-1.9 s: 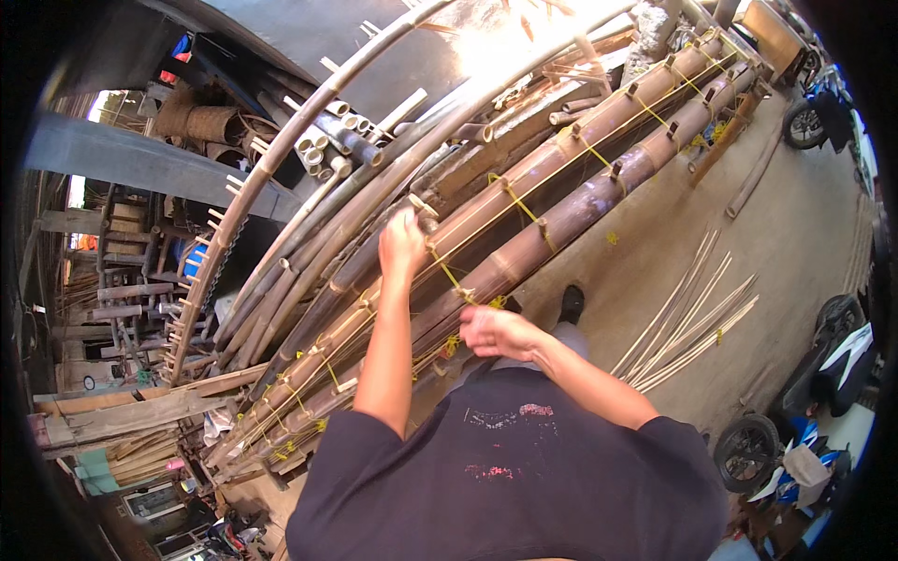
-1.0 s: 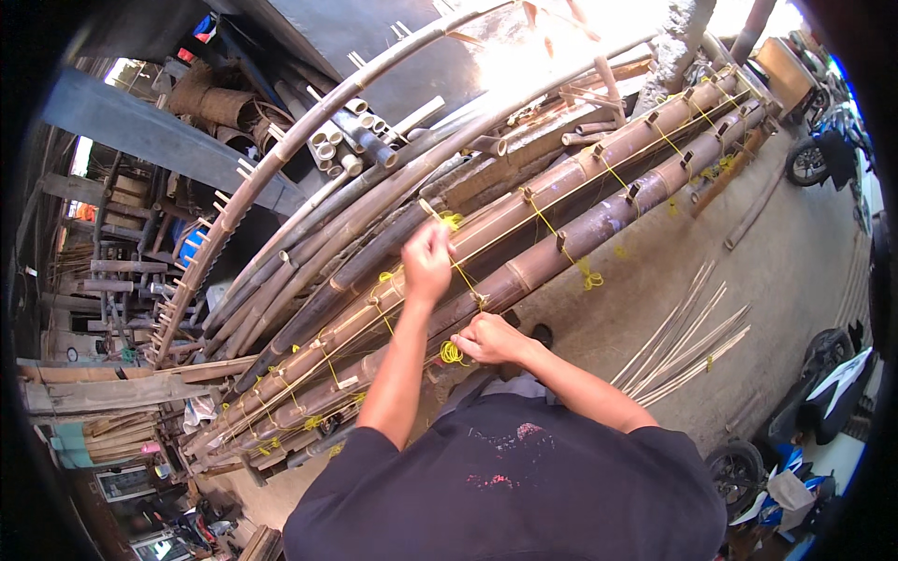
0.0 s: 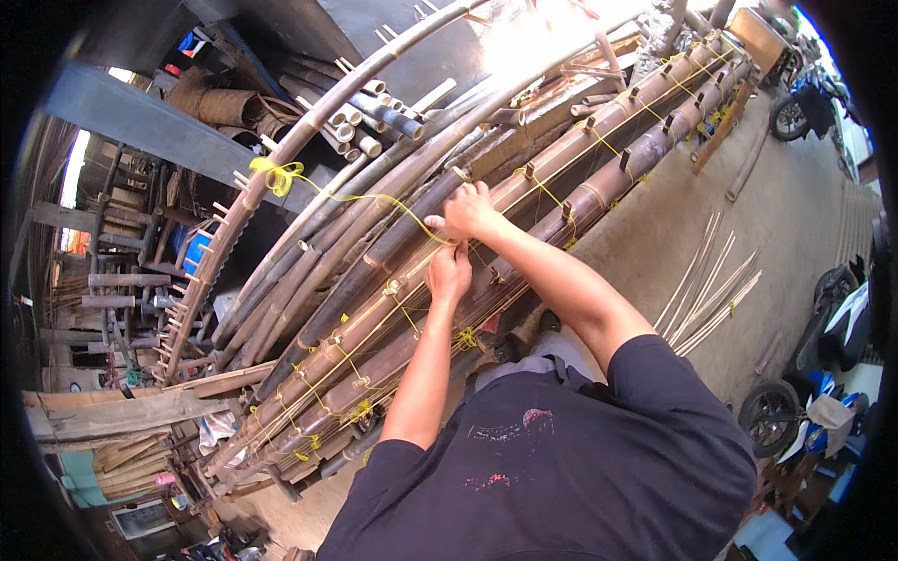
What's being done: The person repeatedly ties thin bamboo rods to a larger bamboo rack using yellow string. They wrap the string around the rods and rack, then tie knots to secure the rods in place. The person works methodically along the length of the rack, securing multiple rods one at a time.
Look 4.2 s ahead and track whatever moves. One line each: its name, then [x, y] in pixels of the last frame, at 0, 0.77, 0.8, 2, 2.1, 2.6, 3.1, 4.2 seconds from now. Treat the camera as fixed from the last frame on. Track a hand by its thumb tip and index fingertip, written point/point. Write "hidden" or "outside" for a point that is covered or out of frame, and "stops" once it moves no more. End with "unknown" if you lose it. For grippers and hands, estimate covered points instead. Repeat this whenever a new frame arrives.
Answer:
yellow string: [407, 213] [470, 260] [470, 260] [476, 256] [477, 257] [487, 265] [484, 262] [475, 258]
left hand: [465, 242]/[461, 242] [427, 202]/[424, 204] [427, 200]/[425, 202] [468, 261]/[466, 257] stops
right hand: [427, 222]/[454, 213] [498, 321]/[503, 308] [504, 317]/[505, 297] [482, 322]/[506, 316] [472, 317]/[495, 319] [587, 289]/[587, 294] [471, 231]/[463, 220] [416, 198]/[431, 212]

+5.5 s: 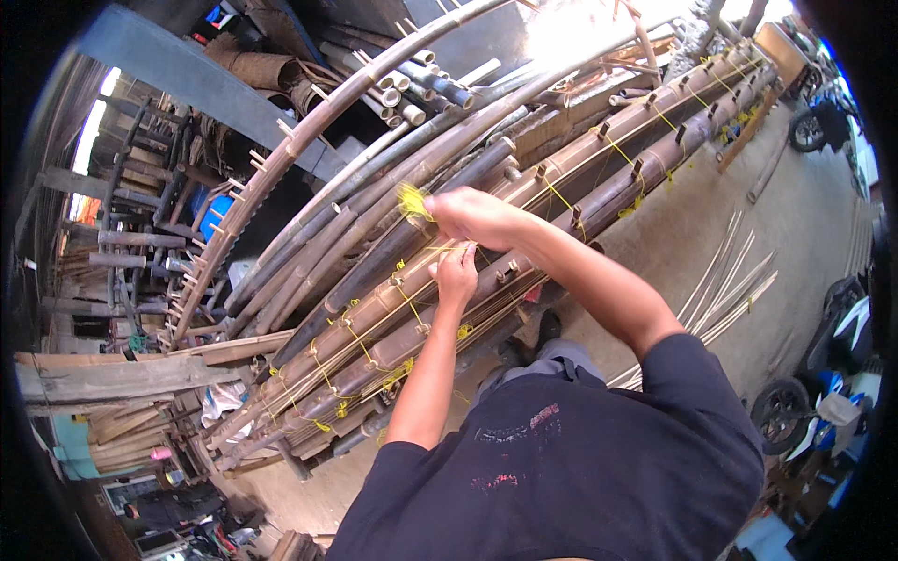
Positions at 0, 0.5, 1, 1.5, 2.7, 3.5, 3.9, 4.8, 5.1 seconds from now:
yellow string: [428, 231] [481, 257] [416, 299] [377, 271] [411, 312] stops
yellow string: [411, 306] [411, 306] [411, 306] [411, 306] [311, 343] [367, 335] [334, 364] [316, 383] [306, 380]
left hand: [472, 248]/[472, 243] [448, 196]/[450, 195] [413, 296]/[407, 286] [409, 290]/[412, 289] [376, 332]/[368, 320] [344, 276]/[347, 271] [313, 322]/[314, 317] [326, 357]/[331, 356] [309, 305]/[313, 302]
right hand: [430, 205]/[452, 231] [503, 328]/[516, 328] [455, 322]/[443, 322] [366, 279]/[387, 292] [322, 344]/[326, 351] [378, 400]/[395, 397] [353, 409]/[350, 401] [329, 421]/[350, 416] [330, 417]/[343, 416]

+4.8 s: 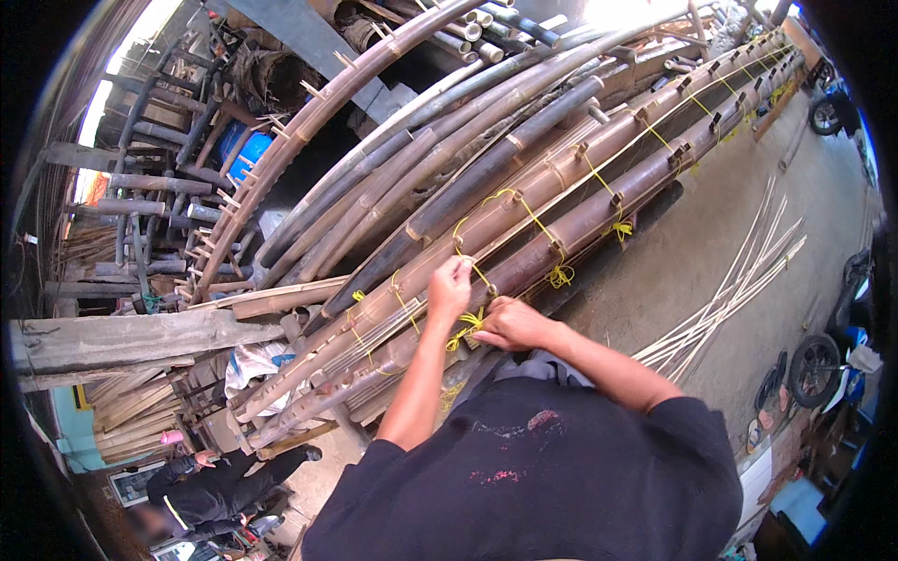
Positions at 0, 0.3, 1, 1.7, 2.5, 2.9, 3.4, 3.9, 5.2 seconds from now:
yellow string: [481, 276] [472, 268] [382, 330] [382, 330] [382, 330] [382, 330] [382, 330] hidden hidden
yellow string: [407, 310] [407, 310] [358, 341] [413, 322] [341, 324] hidden hidden hidden hidden
yellow string: [361, 342] [361, 342] [361, 342] [361, 342] [354, 332] [357, 293] [396, 320] [494, 331] hidden
left hand: [469, 256]/[470, 258] [439, 196]/[440, 197] [422, 310]/[418, 298] [386, 235]/[398, 236] [377, 351]/[378, 335] [376, 344]/[380, 341] [346, 273]/[348, 273] [397, 236]/[396, 226] [648, 392]/[644, 387]
right hand: [477, 340]/[501, 334] [487, 331]/[497, 331] [348, 311]/[360, 308] [428, 381]/[452, 381] [330, 349]/[331, 355] [334, 345]/[352, 349] [383, 405]/[401, 404] [510, 355]/[505, 359] [701, 349]/[697, 351]

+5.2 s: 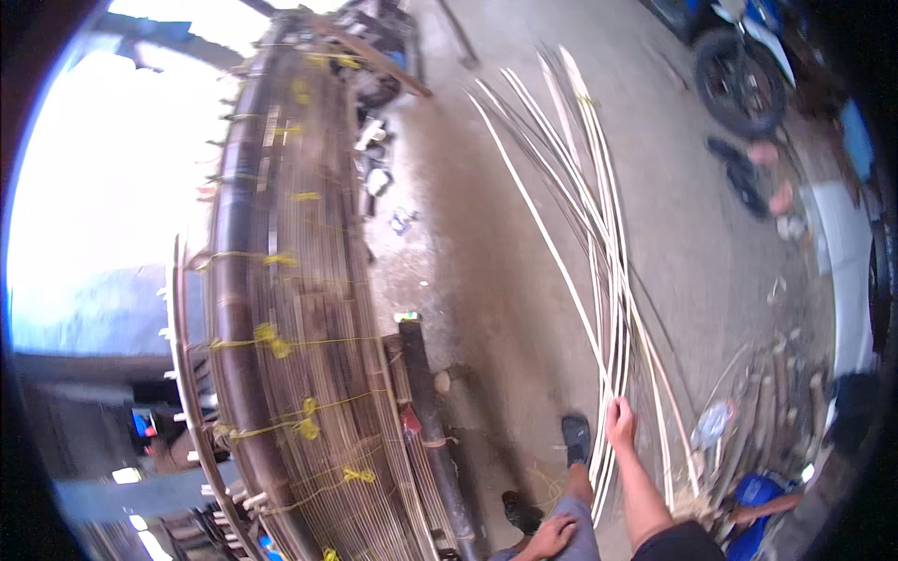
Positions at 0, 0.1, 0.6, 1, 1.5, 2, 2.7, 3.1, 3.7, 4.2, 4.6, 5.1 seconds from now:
thin bamboo rod: [600, 367] [601, 361] [295, 303] [212, 463] [278, 445] [186, 278] [239, 119] [236, 107] [232, 89] [221, 78] [206, 73] [200, 58]
yellow string: hidden hidden hidden hidden hidden hidden hidden [226, 33] [256, 58] [262, 62] [228, 97] [249, 54]
left hand: [586, 524]/[584, 514] [570, 524]/[571, 516] [363, 489]/[346, 468] outside/[280, 560] outside [188, 261]/[190, 264] [217, 114]/[224, 121] [229, 130]/[234, 138] [251, 86]/[253, 91] [264, 67]/[263, 71] [258, 65]/[263, 70] [227, 78]/[233, 78]
right hand: [619, 387]/[620, 391] [615, 406]/[614, 412] [273, 298]/[273, 289] [201, 480]/[200, 473] [294, 456]/[305, 458] [348, 188]/[355, 200] [260, 50]/[261, 55] [196, 57]/[200, 55] [272, 39]/[282, 40] [277, 37]/[275, 42] [235, 82]/[244, 80] [256, 38]/[269, 32]

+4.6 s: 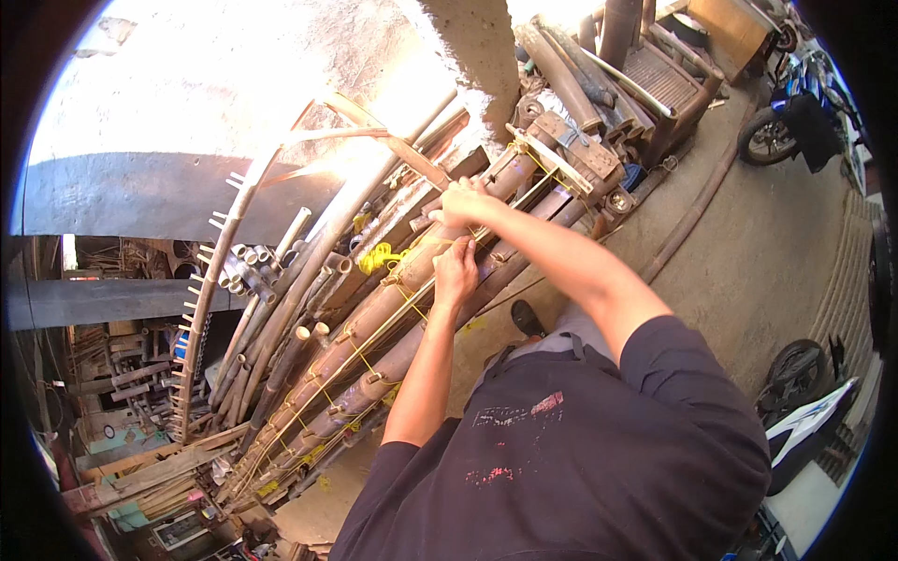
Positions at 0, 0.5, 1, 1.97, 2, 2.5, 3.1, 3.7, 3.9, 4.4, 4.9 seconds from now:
thin bamboo rod: [382, 328] [385, 317] [385, 317] [391, 315] [390, 315] [391, 314] [348, 368] [322, 401] stops
yellow string: [400, 255] [475, 244] stops
yellow string: [544, 167] [544, 167] [540, 163] [483, 189] [481, 184] [575, 210] [556, 189] [539, 169] stops
yellow string: [411, 302] [411, 302] [411, 302] [411, 302] [411, 302] [411, 302] [375, 318] [342, 334] [356, 294] [413, 313] [411, 308]
left hand: [472, 242]/[473, 243] [428, 175]/[437, 176] [518, 183]/[512, 179] [540, 190]/[540, 191] [540, 191]/[541, 192] [534, 191]/[535, 193] [441, 152]/[436, 149] [416, 306]/[413, 301] [412, 304]/[413, 299] [374, 245]/[377, 246] [369, 352]/[370, 348]
right hand: [431, 205]/[446, 201] [488, 316]/[511, 317] [572, 242]/[564, 244] [423, 180]/[431, 169] [424, 176]/[432, 163] [581, 255]/[594, 253] [562, 278]/[548, 261] [346, 301]/[350, 301] [353, 275]/[371, 283] [471, 320]/[467, 323] [419, 370]/[400, 381]

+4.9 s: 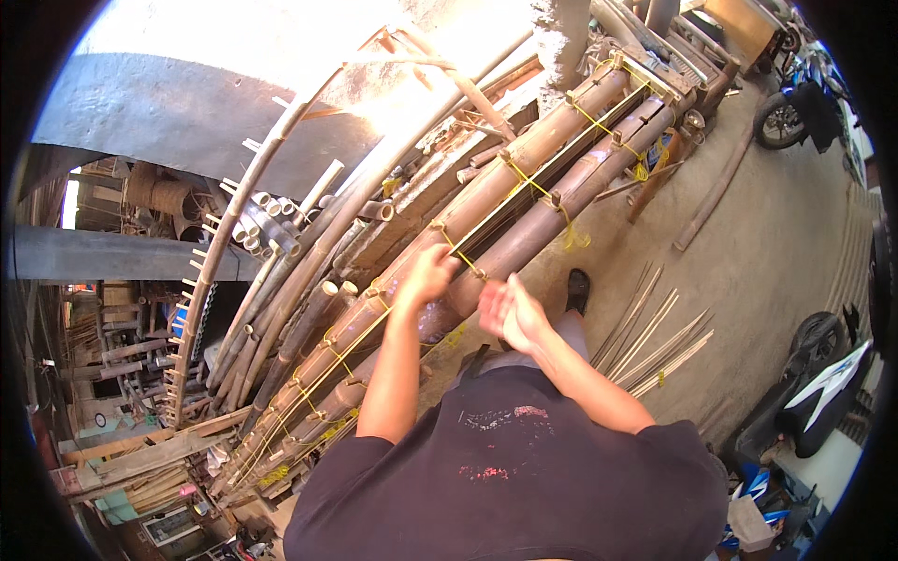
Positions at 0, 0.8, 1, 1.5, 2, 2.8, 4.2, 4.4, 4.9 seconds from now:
thin bamboo rod: [372, 328] [377, 320] [408, 277] [408, 277] [359, 325] [370, 321] [308, 383] [307, 385] [331, 362]
yellow string: [463, 258] [470, 283] [461, 250] stops
yellow string: [382, 302] [382, 302] [382, 302] [402, 322] [282, 311] [402, 316] [409, 293] stops
yellow string: [341, 360] [341, 360] [341, 360] [341, 360] [341, 360] [341, 360] [290, 359] [303, 350] [338, 362]
left hand: [454, 255]/[451, 254] [438, 239]/[447, 237] [400, 183]/[409, 179] [375, 252]/[370, 245] [398, 295]/[393, 291] [367, 245]/[369, 245] [345, 344]/[344, 335] [344, 345]/[349, 340] [311, 294]/[318, 290]
right hand: [515, 277]/[489, 293] [475, 316]/[492, 328] [554, 264]/[549, 289] [530, 298]/[511, 298] [309, 315]/[318, 319] [413, 375]/[429, 376] [301, 337]/[318, 330] [287, 338]/[304, 347] [369, 409]/[387, 409]

